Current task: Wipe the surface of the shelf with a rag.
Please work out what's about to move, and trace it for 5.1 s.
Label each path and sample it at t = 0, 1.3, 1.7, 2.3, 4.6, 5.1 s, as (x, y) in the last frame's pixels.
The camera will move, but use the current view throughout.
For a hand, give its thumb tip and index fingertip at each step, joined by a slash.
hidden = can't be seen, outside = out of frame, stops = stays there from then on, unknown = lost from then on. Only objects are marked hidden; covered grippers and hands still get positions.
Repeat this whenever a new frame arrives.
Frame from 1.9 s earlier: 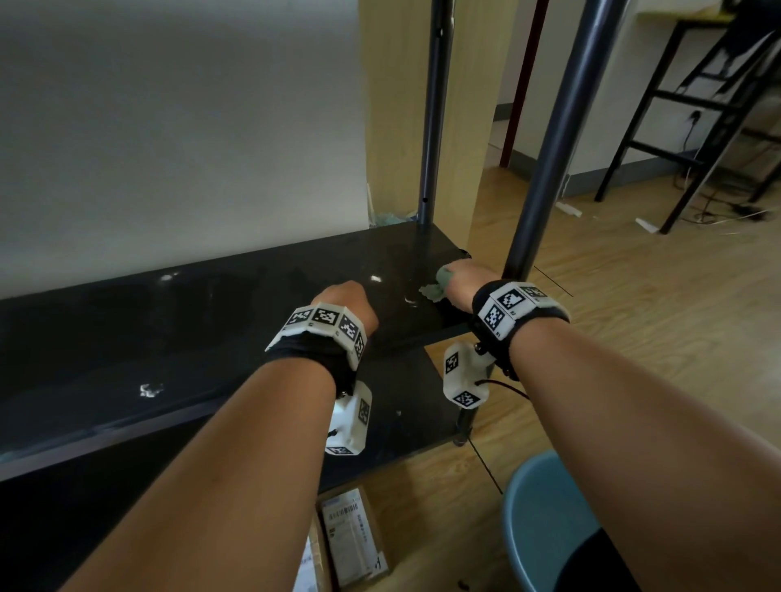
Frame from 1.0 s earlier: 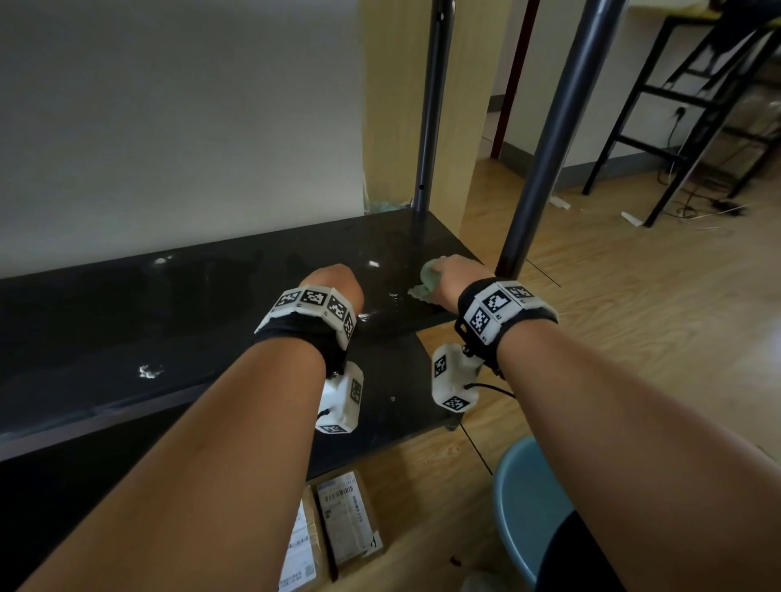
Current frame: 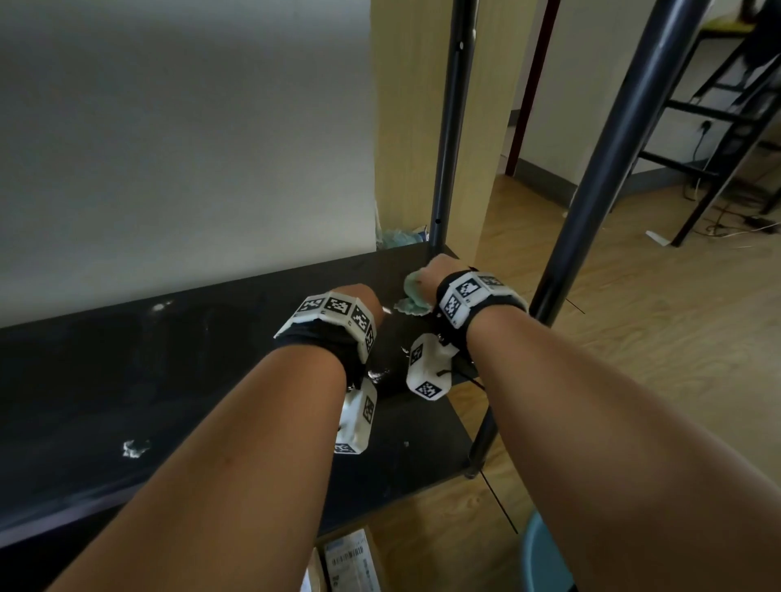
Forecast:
green rag: (414, 294) (418, 264) (379, 271) (368, 264) (430, 334) (441, 344)
right hand: (424, 283)/(430, 298) (417, 273)/(428, 270) (377, 274)/(387, 272) (373, 259)/(371, 253) (442, 349)/(428, 324) (442, 361)/(451, 343)

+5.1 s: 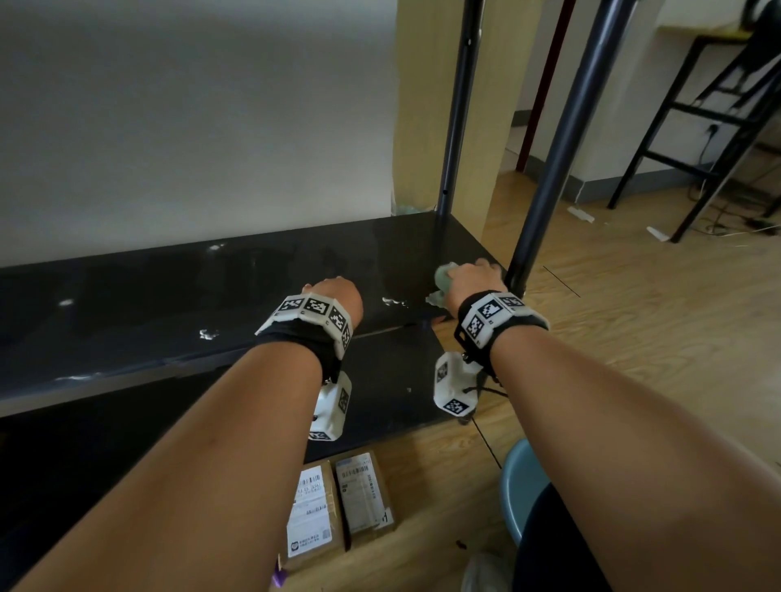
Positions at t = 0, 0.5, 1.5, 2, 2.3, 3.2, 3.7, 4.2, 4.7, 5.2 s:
green rag: (442, 283) (373, 299) (333, 296) (350, 268) (324, 271) (339, 235) (313, 245) (339, 229) (310, 248) (320, 277)
left hand: (341, 303)/(340, 279) (301, 307)/(299, 292) (290, 307)/(289, 300) (288, 293)/(287, 300) (285, 286)/(285, 287) (291, 282)/(286, 289) (289, 266)/(282, 267) (291, 269)/(288, 271) (290, 267)/(287, 266) (278, 292)/(275, 295)
right hand: (442, 294)/(450, 284) (385, 293)/(387, 295) (336, 286)/(343, 292) (362, 259)/(364, 254) (331, 262)/(334, 259) (342, 231)/(349, 236) (321, 235)/(321, 236) (339, 225)/(349, 228) (306, 239)/(311, 244) (313, 272)/(326, 273)

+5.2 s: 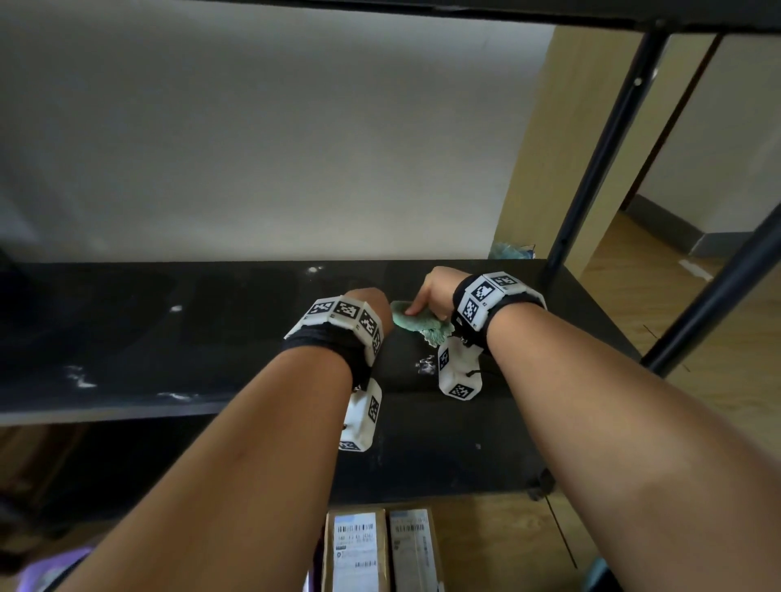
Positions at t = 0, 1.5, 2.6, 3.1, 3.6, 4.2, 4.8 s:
green rag: (417, 321) (409, 361) (322, 345) (388, 319) (354, 307) (321, 297) (346, 277)
left hand: (367, 325)/(363, 327) (329, 385)/(335, 378) (266, 363)/(266, 351) (284, 364)/(292, 345) (283, 328)/(285, 323) (286, 323)/(281, 326) (285, 317)/(272, 312)
right hand: (410, 314)/(424, 319) (424, 368)/(423, 349) (336, 354)/(354, 328) (394, 313)/(417, 306) (357, 291)/(379, 295) (326, 286)/(338, 296) (357, 269)/(370, 262)

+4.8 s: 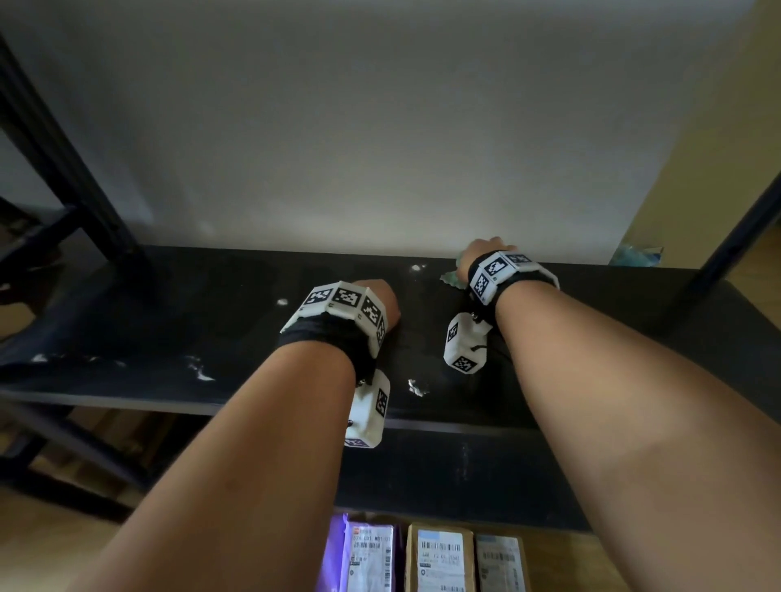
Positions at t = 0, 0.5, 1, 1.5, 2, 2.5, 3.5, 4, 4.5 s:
green rag: (453, 278) (420, 273) (422, 321) (456, 321) (431, 365) (452, 376) (395, 401) (344, 392) (377, 396)
left hand: (386, 319)/(371, 310) (388, 328)/(369, 316) (371, 325)/(362, 321) (368, 358)/(351, 350) (367, 362)/(370, 346) (348, 378)/(352, 358) (302, 401)/(311, 363) (292, 395)/(296, 355) (280, 409)/(288, 369)
right hand: (468, 271)/(480, 263) (415, 271)/(429, 271) (416, 312)/(413, 312) (444, 305)/(465, 306) (401, 351)/(437, 354) (466, 369)/(475, 377) (415, 410)/(423, 412) (344, 416)/(369, 409) (393, 443)/(403, 424)

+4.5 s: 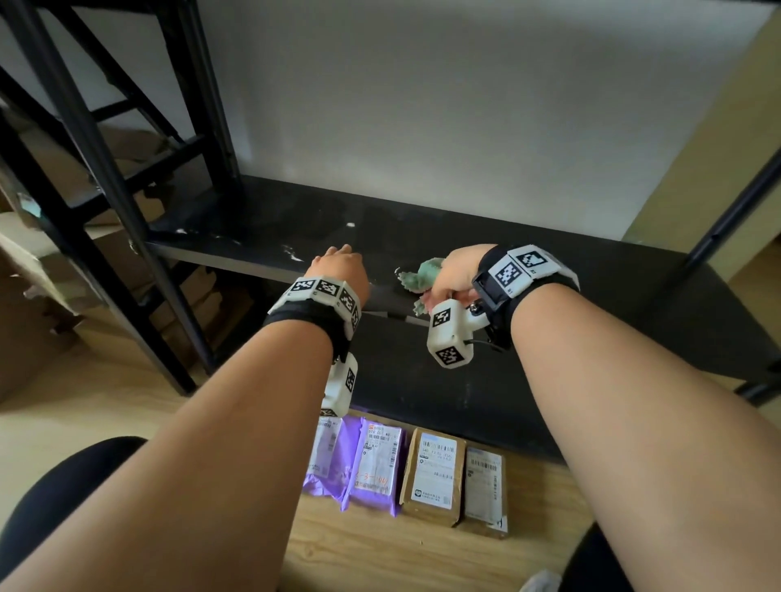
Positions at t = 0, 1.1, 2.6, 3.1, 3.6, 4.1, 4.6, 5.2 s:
green rag: (421, 277) (390, 237) (386, 211) (357, 220) (393, 206) (351, 214) (382, 228) (354, 254)
left hand: (352, 278)/(357, 259) (317, 269)/(322, 248) (336, 255)/(330, 245) (330, 238)/(321, 241) (332, 242)/(324, 238) (330, 240)/(319, 241) (315, 250)/(320, 243) (314, 272)/(314, 258)
right hand: (428, 307)/(435, 302) (388, 256)/(413, 246) (394, 225)/(405, 223) (367, 221)/(365, 223) (385, 207)/(408, 213) (353, 207)/(357, 210) (379, 220)/(383, 225) (369, 256)/(346, 250)

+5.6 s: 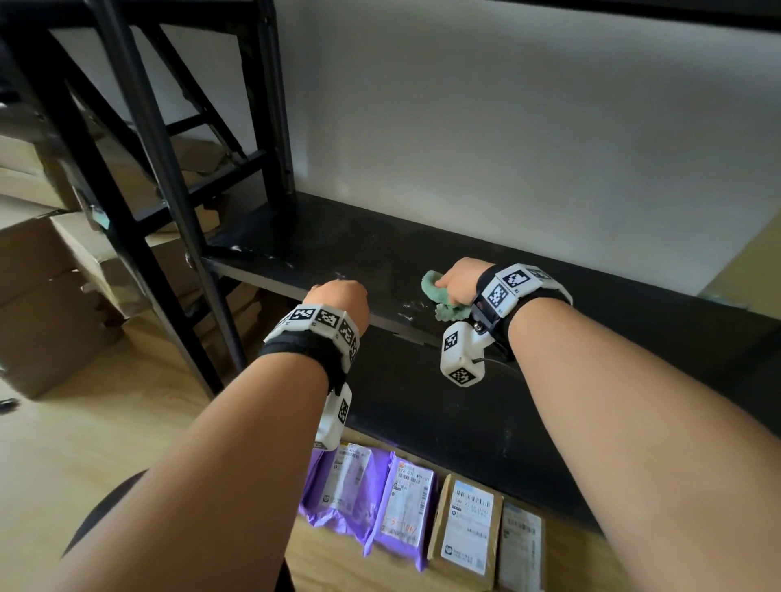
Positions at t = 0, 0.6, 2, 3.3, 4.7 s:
green rag: (439, 295) (431, 315) (393, 271) (378, 257) (379, 222)
left hand: (346, 315)/(354, 293) (340, 318)/(346, 293) (313, 291)/(314, 264) (321, 282)/(329, 256) (286, 244)/(286, 231)
right hand: (449, 290)/(444, 288) (439, 326)/(442, 313) (397, 268)/(411, 266) (392, 256)/(390, 249) (386, 227)/(389, 227)

